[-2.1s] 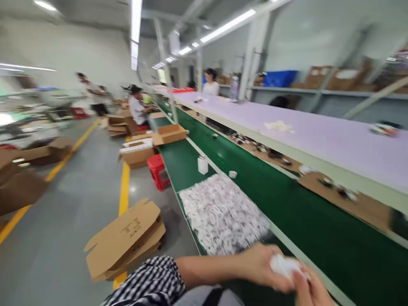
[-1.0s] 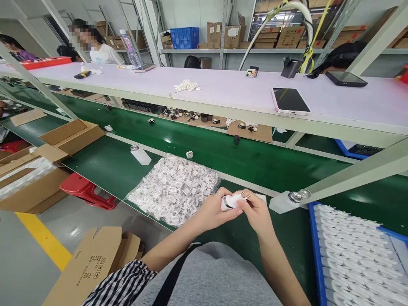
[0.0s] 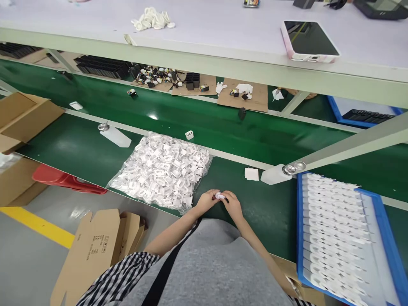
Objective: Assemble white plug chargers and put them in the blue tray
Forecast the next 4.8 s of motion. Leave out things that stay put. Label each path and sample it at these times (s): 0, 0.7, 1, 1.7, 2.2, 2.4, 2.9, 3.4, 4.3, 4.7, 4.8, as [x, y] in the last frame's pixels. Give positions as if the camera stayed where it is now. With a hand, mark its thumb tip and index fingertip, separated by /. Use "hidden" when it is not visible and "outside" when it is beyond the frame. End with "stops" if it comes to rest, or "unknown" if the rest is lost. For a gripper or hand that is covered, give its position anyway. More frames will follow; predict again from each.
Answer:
white charger body: [219, 196] [220, 197] [221, 198] [221, 198] [222, 199] [221, 198] [252, 192] stops
white pronged plug cap: [221, 196] [221, 195] [222, 196] [221, 196] [223, 197] [221, 196] [252, 190] stops
white charger body: [189, 135] [189, 135] [189, 135] [189, 135] [189, 135] [189, 135] [189, 135] [189, 135] [242, 169] [227, 181] [225, 182]
white pronged plug cap: hidden hidden hidden hidden hidden hidden [197, 163] [236, 170] [248, 184] [225, 189] [224, 190]
left hand: [218, 199]/[219, 191] [217, 196]/[217, 193] [217, 195]/[218, 195] [218, 195]/[217, 194] [217, 196]/[217, 195] [217, 195]/[218, 195] [199, 169]/[200, 169] [231, 159]/[231, 164] [228, 185]/[233, 179] [222, 195]/[223, 187] [222, 193]/[223, 188]
right hand: [222, 197]/[219, 193] [221, 197]/[220, 192] [221, 196]/[220, 192] [221, 197]/[219, 192] [223, 197]/[219, 191] [223, 196]/[218, 192] [251, 192]/[254, 185] [238, 169]/[237, 165] [247, 184]/[247, 182] [227, 190]/[225, 189] [226, 190]/[224, 189]

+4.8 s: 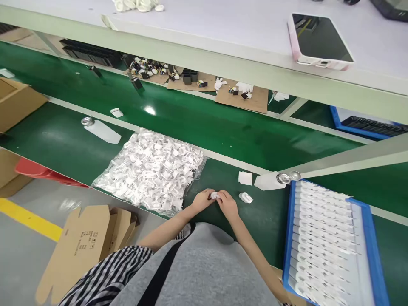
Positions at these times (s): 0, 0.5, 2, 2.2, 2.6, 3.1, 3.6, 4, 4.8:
white charger body: [213, 196] [213, 197] [216, 196] [216, 196] [216, 197] [222, 201] [227, 205] [243, 203] [243, 203]
white pronged plug cap: [215, 196] [215, 196] [217, 197] [217, 197] [216, 197] [222, 200] [228, 204] [243, 202] [243, 202]
white charger body: [117, 112] [117, 112] [117, 112] [117, 112] [117, 112] [117, 112] [117, 112] [117, 112] [180, 129]
left hand: [213, 199]/[215, 193] [213, 198]/[214, 192] [213, 196]/[213, 194] [213, 196]/[215, 197] [210, 197]/[213, 193] [211, 197]/[212, 198] [202, 191]/[203, 187] [185, 173]/[185, 169] [186, 139]/[184, 133]
right hand: [217, 197]/[215, 194] [216, 196]/[214, 193] [216, 198]/[213, 193] [216, 198]/[214, 193] [216, 199]/[215, 193] [218, 198]/[216, 197] [229, 208]/[230, 203] [246, 211]/[251, 209] [227, 200]/[223, 199]

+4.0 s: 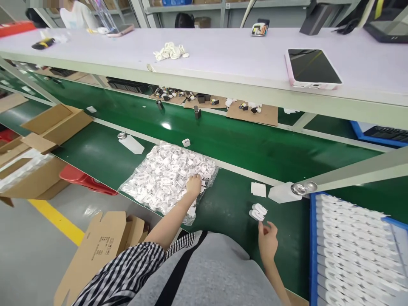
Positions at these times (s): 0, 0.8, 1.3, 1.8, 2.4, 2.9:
white charger body: [186, 143] [196, 140] [225, 174] [227, 206] stops
white pronged plug cap: hidden [237, 208] [237, 200] [229, 208] stops
left hand: [199, 180]/[198, 177] [200, 150]/[199, 144] [220, 181]/[223, 177] [224, 211]/[226, 205] [223, 210]/[225, 205] [222, 210]/[223, 211]
right hand: [260, 222]/[266, 221] [239, 208]/[236, 207] [238, 202]/[239, 201] [231, 212]/[228, 208] stops

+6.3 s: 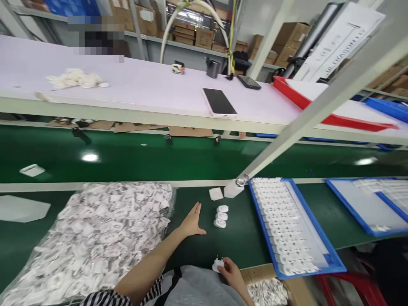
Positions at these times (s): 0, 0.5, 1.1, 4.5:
white charger body: [222, 209] [229, 207] [245, 205] hidden
white pronged plug cap: [223, 208] [228, 207] [242, 205] hidden
white charger body: [221, 217] [227, 215] [245, 211] hidden
white pronged plug cap: [222, 216] [227, 214] [244, 211] hidden
white charger body: [220, 224] [227, 221] [248, 217] hidden
white pronged plug cap: [221, 223] [227, 221] [249, 216] hidden
white charger body: [32, 171] hidden hidden [134, 161]
white pronged plug cap: [218, 265] [244, 249] hidden [202, 217]
left hand: [204, 234]/[201, 204] [227, 228]/[228, 201] [252, 219]/[241, 200] [144, 173]/[145, 168]
right hand: [218, 263]/[219, 263] [246, 248]/[246, 250] [271, 227]/[267, 225] [202, 217]/[203, 217]

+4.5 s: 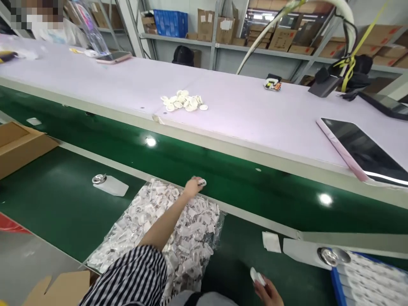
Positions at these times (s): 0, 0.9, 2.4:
white charger body: [201, 182] [231, 289] outside
white pronged plug cap: [257, 277] [232, 288] outside
left hand: [201, 189]/[202, 183] [229, 291]/[230, 280] outside
right hand: [258, 279]/[256, 275] [235, 292]/[230, 283] outside

